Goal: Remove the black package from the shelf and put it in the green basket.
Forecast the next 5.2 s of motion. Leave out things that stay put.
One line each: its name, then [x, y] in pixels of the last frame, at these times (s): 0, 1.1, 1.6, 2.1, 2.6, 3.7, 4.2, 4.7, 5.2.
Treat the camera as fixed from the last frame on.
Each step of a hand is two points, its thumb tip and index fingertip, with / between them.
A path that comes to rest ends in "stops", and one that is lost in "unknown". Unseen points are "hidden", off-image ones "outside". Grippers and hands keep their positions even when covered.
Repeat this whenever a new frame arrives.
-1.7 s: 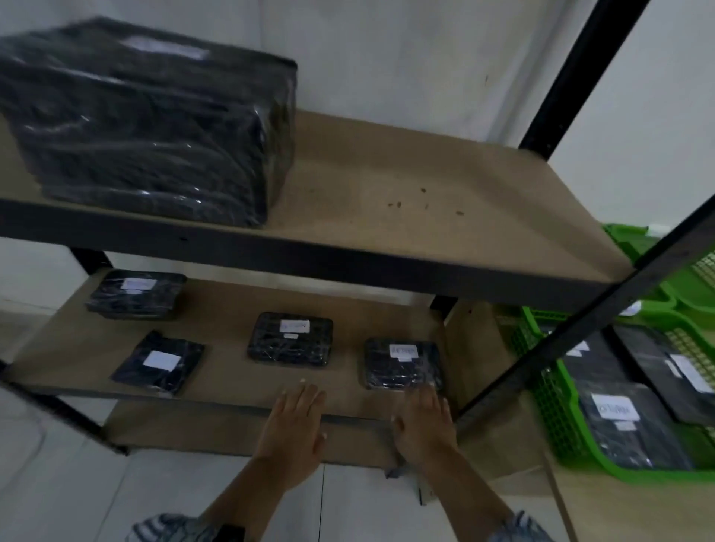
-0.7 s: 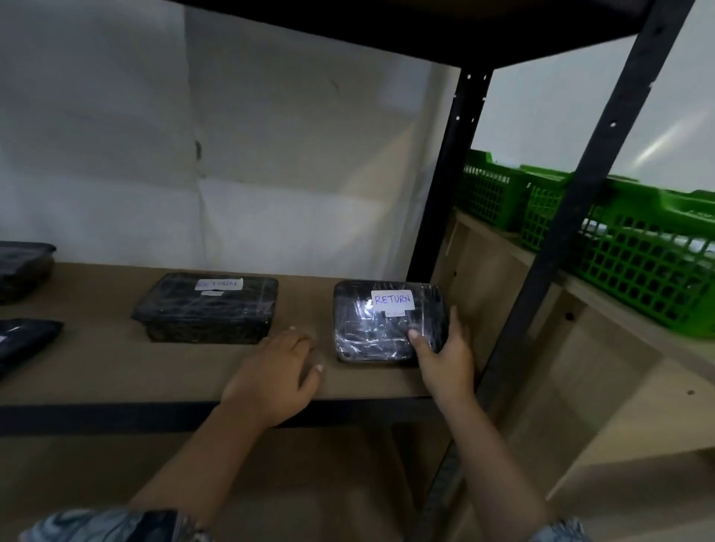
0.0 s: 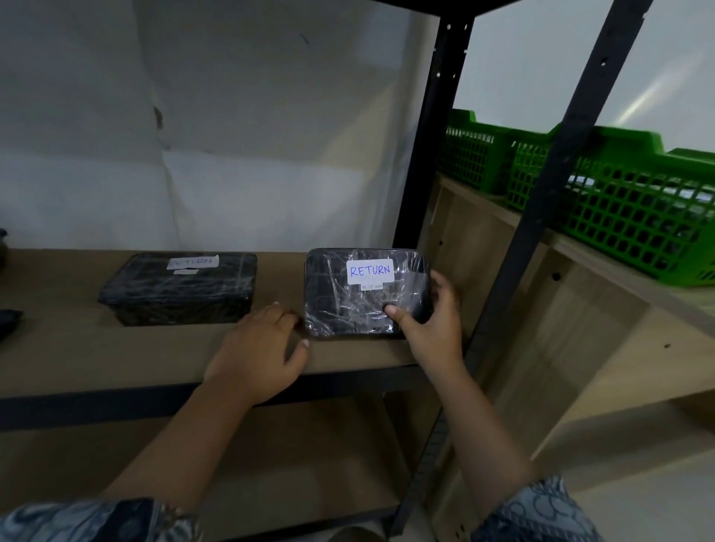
black wrapped box with RETURN label: [366, 293] [394, 191] outside hidden outside [665, 128] [612, 155] [601, 157] [607, 161]
left hand: [310, 336]/[300, 316] [280, 351]/[278, 297] unknown
right hand: [388, 306]/[429, 269] [469, 205]/[493, 187] outside unknown

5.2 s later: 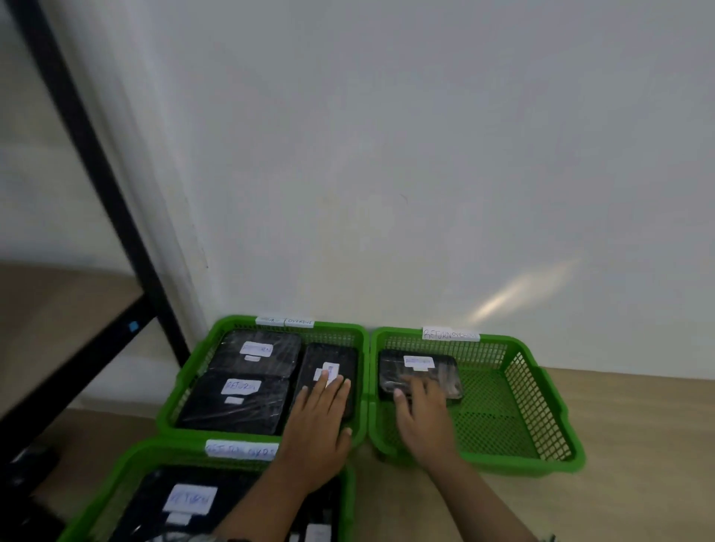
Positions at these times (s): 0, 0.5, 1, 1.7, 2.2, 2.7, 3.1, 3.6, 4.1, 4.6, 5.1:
left hand: [346, 432]/[342, 389] outside outside outside outside outside outside outside outside outside outside
right hand: [397, 386]/[400, 375] outside outside outside outside outside/[8, 472] outside/[55, 455] outside/[18, 485] outside/[12, 480] outside/[16, 479] outside

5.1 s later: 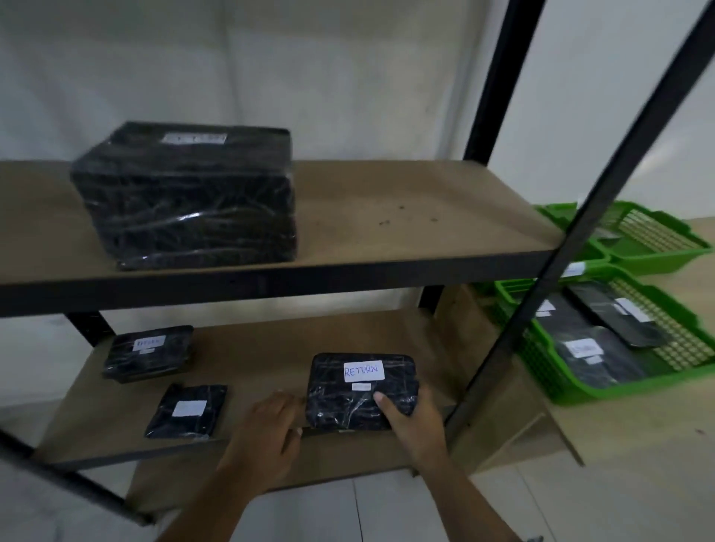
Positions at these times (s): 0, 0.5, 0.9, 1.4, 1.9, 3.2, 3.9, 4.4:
black wrapped box with RETURN label: [361, 391] [551, 423] outside outside [690, 243] [599, 255] [628, 246] [628, 246]
left hand: [296, 429]/[299, 409] [463, 441]/[460, 408] [683, 434]/[654, 386] [682, 316]/[672, 285] [641, 260]/[632, 238] [608, 242]/[585, 225] [631, 275]/[607, 248] [654, 384]/[579, 346]
right hand: [376, 394]/[399, 383] [578, 433]/[598, 412] outside outside outside [619, 246]/[625, 254] [650, 267]/[635, 246] [625, 372]/[592, 327]

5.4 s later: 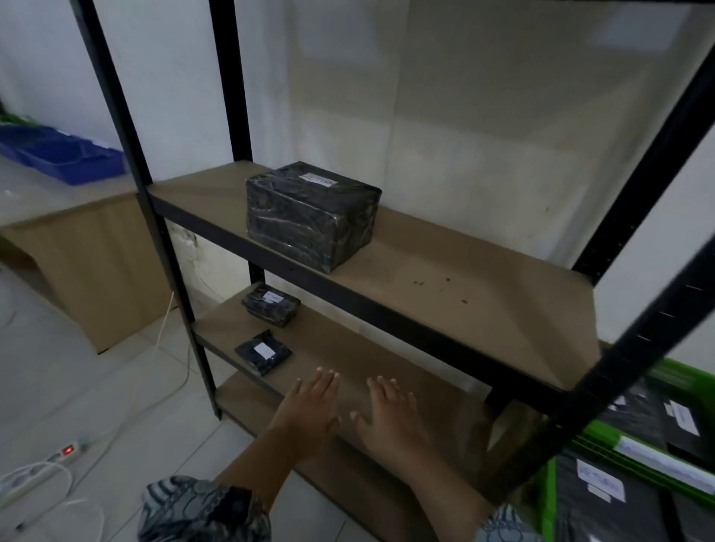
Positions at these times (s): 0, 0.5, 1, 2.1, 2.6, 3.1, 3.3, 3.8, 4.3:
flat black pouch with white label: [263, 351] [263, 351] [263, 351] [267, 350] [270, 351] [281, 352] [279, 353] stops
left hand: [339, 411]/[340, 366] [247, 359]/[261, 329] [220, 341]/[232, 319] [241, 342]/[253, 334] stops
right hand: [354, 409]/[371, 373] [273, 364]/[301, 344] [248, 354]/[275, 342] [264, 359]/[288, 353] [270, 361]/[281, 357] [276, 359]/[297, 349] [276, 348]/[291, 339] [272, 306]/[288, 315] [268, 316]/[280, 318]

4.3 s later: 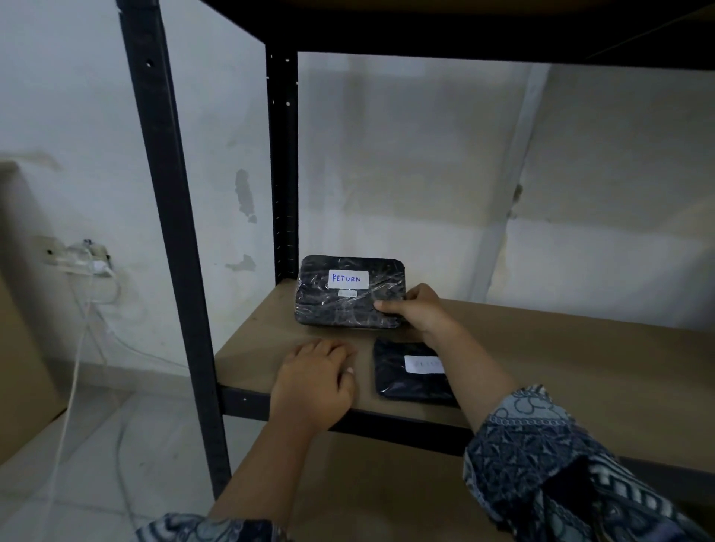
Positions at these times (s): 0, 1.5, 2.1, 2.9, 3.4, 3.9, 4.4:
black wrapped box with RETURN label: [351, 292] [590, 259] hidden hidden hidden outside outside
left hand: [349, 367]/[350, 351] [457, 298]/[455, 278] unknown
right hand: [374, 306]/[403, 300] outside/[697, 292] unknown

